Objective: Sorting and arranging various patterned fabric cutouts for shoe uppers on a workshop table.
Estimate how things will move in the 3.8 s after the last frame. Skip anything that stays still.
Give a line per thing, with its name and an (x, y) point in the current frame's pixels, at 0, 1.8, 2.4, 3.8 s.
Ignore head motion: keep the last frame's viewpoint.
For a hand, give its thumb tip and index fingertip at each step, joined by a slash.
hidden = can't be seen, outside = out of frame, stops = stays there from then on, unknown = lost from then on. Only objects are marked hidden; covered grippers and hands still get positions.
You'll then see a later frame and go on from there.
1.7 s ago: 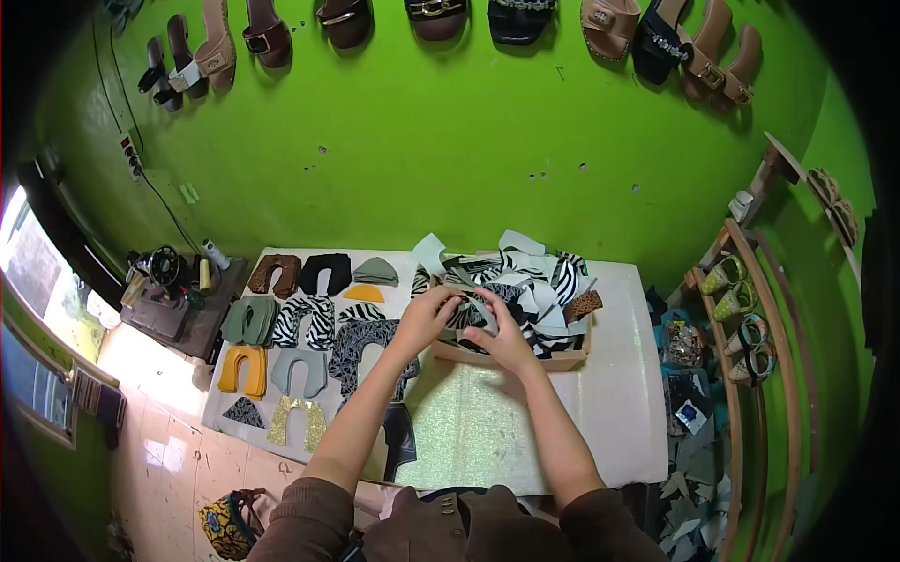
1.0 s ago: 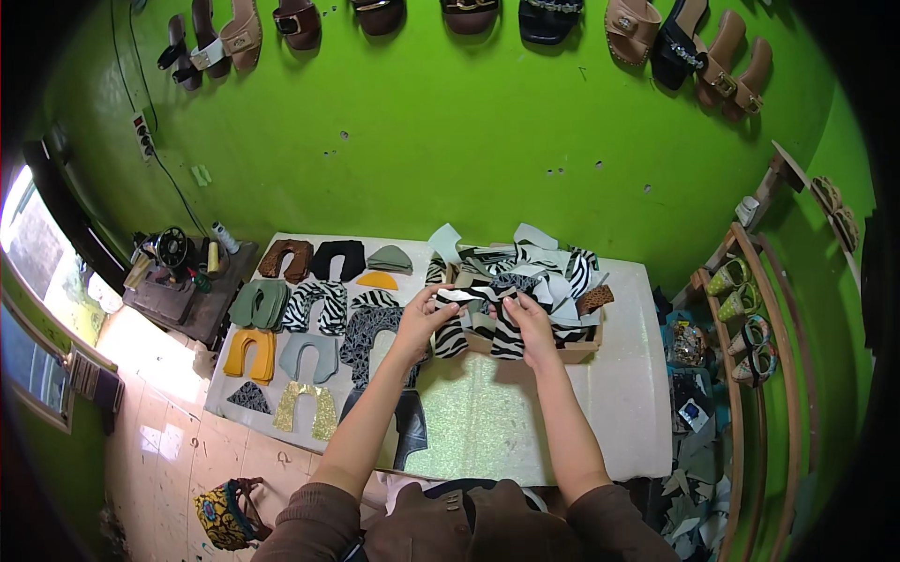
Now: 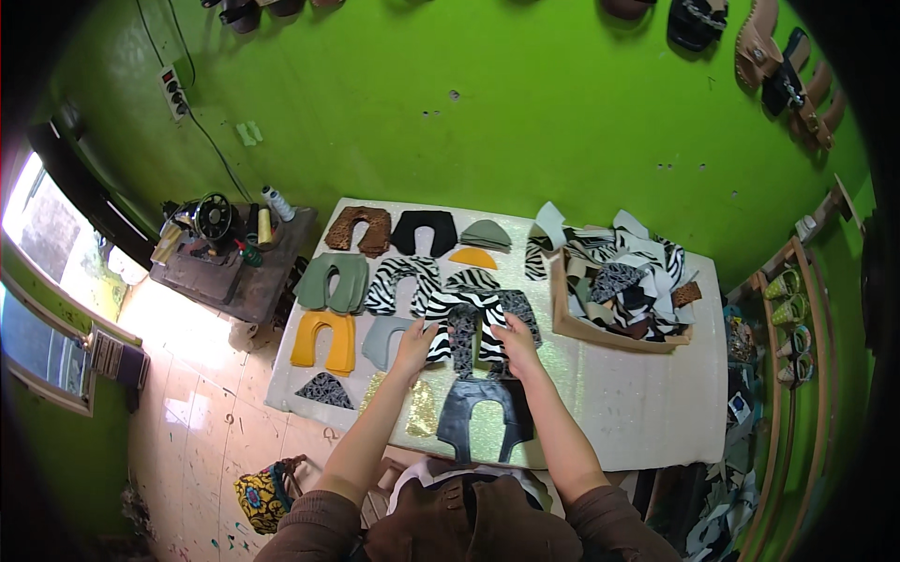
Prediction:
zebra-print U-shaped cutout: (464, 309) (410, 270) (410, 270) (418, 269)
left hand: (437, 325)/(443, 322) (408, 289)/(404, 268) (409, 296)/(411, 273) (535, 311)/(537, 280)
right hand: (492, 326)/(491, 315) (417, 290)/(424, 269) (415, 294)/(422, 271) (547, 326)/(542, 308)

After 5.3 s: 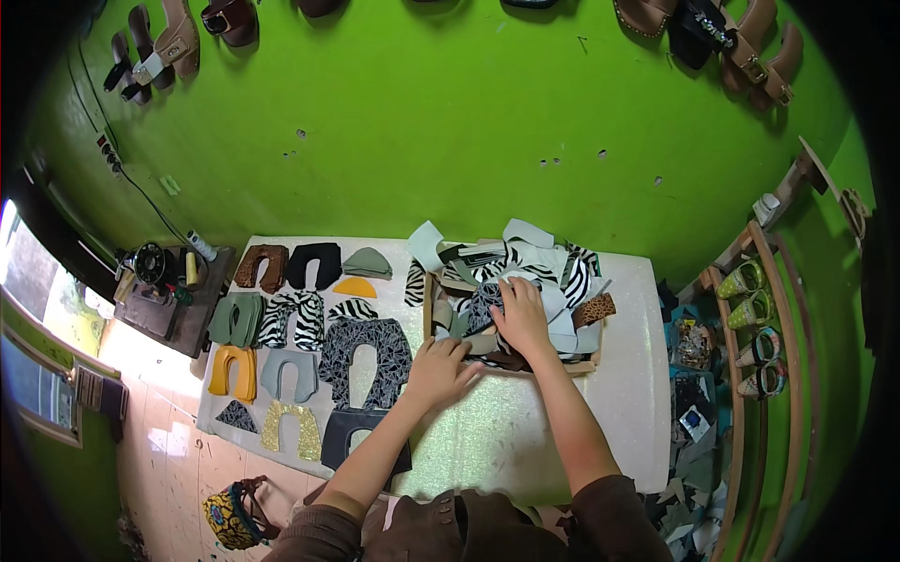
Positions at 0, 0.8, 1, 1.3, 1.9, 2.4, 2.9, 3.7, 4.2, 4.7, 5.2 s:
dark patterned half-round cutout: (485, 301) (515, 274) (488, 314) (479, 326) (449, 296) (461, 348) (455, 380) (397, 411) (292, 416) (240, 417) (237, 416)
left hand: (473, 363)/(466, 346) (450, 309)/(449, 295) (459, 324)/(458, 309) (452, 333)/(454, 329) (428, 317)/(430, 313) (436, 362)/(438, 358) (424, 390)/(423, 386) (376, 419)/(374, 410) (282, 424)/(280, 412) (233, 425)/(231, 416) (230, 422)/(227, 413)
right hand: (497, 306)/(504, 283) (535, 294)/(536, 288) (510, 324)/(511, 317) (508, 338)/(510, 330) (508, 324)/(511, 302) (492, 357)/(495, 343) (488, 389)/(490, 375) (434, 422)/(426, 410) (324, 435)/(319, 421) (266, 438)/(263, 425) (263, 435)/(261, 421)

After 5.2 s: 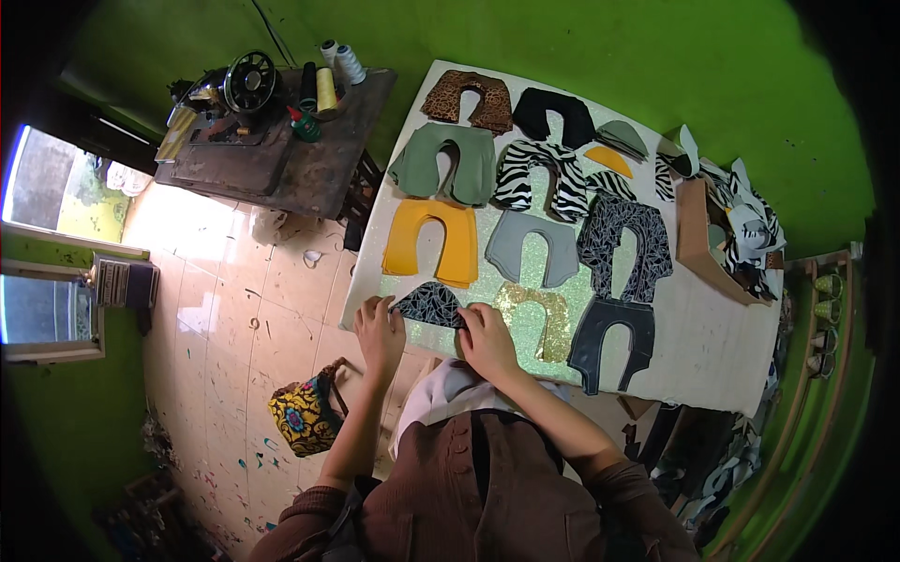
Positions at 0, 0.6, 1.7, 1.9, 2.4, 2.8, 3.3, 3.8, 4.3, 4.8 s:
gray U-shaped cutout: (750, 229) (750, 229) (750, 229) (750, 229) (750, 229) (750, 229) (741, 220) (762, 261) (757, 271) (747, 275)
left hand: (396, 312)/(391, 298) (435, 330)/(433, 300) (637, 344)/(641, 313) (673, 340)/(677, 313) (706, 324)/(708, 300) (728, 277)/(728, 256) (721, 248)/(717, 230) (751, 277)/(757, 226) (744, 259)/(737, 254) (729, 260)/(723, 264)
right hand: (465, 330)/(464, 311) (442, 344)/(442, 307) (664, 331)/(669, 314) (685, 330)/(689, 316) (707, 328)/(712, 311) (729, 281)/(733, 263) (720, 255)/(726, 231) (759, 247)/(754, 235) (755, 274)/(747, 266) (749, 269)/(743, 266)

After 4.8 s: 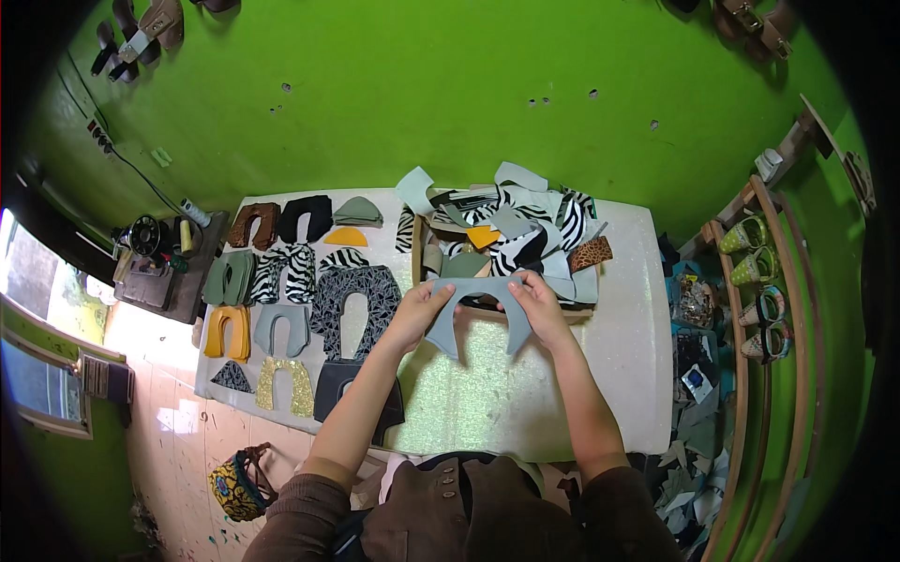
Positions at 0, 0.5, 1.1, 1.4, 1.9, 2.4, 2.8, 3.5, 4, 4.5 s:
gray U-shaped cutout: (477, 294) (454, 306) (340, 333) (298, 333) (294, 321) (283, 317) stops
left hand: (452, 286)/(460, 293) (423, 305)/(434, 306) (313, 345)/(323, 336) (278, 344)/(288, 335) (275, 326)/(283, 316) (274, 334)/(269, 312) (294, 346)/(294, 324) (407, 358)/(411, 332) (459, 295)/(462, 277) (466, 279)/(465, 270)
right hand: (511, 283)/(505, 283) (487, 307)/(485, 301) (372, 334)/(371, 326) (325, 339)/(327, 327) (318, 327)/(323, 313) (306, 337)/(306, 316) (305, 351)/(309, 325) (415, 360)/(415, 334) (489, 277)/(481, 264) (495, 275)/(487, 268)

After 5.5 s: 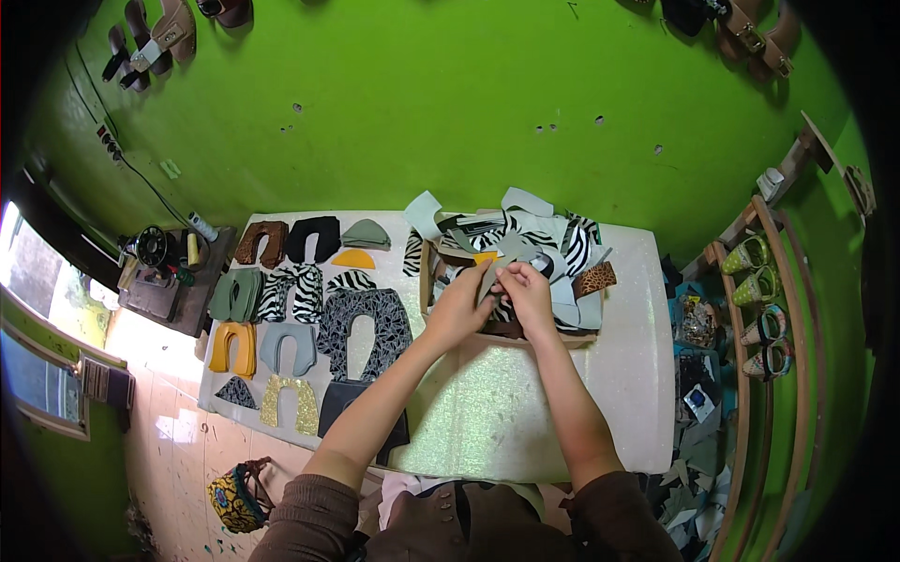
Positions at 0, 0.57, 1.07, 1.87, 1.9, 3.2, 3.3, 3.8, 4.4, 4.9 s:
green U-shaped cutout: (488, 280) (479, 285) (455, 286) (283, 291) (278, 290) (237, 282) stops
green half-round cutout: hidden hidden (472, 306) (472, 306) (472, 306) (472, 306) (472, 306) (472, 306) (475, 316) (454, 282)
left hand: (491, 293)/(485, 260) (470, 270)/(471, 266) (427, 284)/(437, 295) (251, 302)/(261, 292) (244, 302)/(255, 291) (251, 304)/(252, 288) (266, 302)/(269, 285) (396, 314)/(400, 294) (449, 344)/(454, 323) (450, 288)/(442, 262)
right hand: (500, 271)/(500, 273) (493, 267)/(489, 261) (497, 283)/(492, 284) (315, 305)/(310, 298) (307, 306)/(303, 298) (260, 319)/(259, 301) (274, 317)/(271, 299) (413, 316)/(405, 304) (487, 322)/(474, 290) (475, 275)/(475, 269)

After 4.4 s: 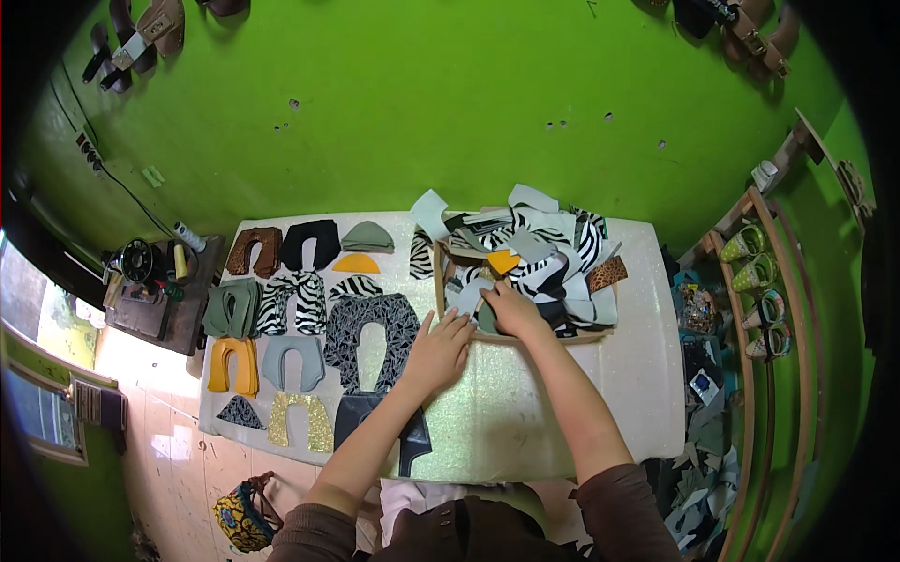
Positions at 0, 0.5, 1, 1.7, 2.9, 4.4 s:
green half-round cutout: (488, 316) (473, 283) (445, 265) (445, 276) (451, 260) (421, 344)
small beige cutout: hidden (493, 300) (493, 300) (496, 294) (484, 256) (497, 296)
left hand: (467, 346)/(472, 325) (468, 290)/(457, 263) (431, 270)/(441, 266) (429, 281)/(440, 271) (440, 268)/(445, 256) (411, 320)/(433, 329)
right hand: (500, 322)/(485, 290) (494, 275)/(493, 269) (503, 280)/(499, 278) (498, 310)/(494, 305) (489, 265)/(492, 263) (443, 325)/(442, 320)

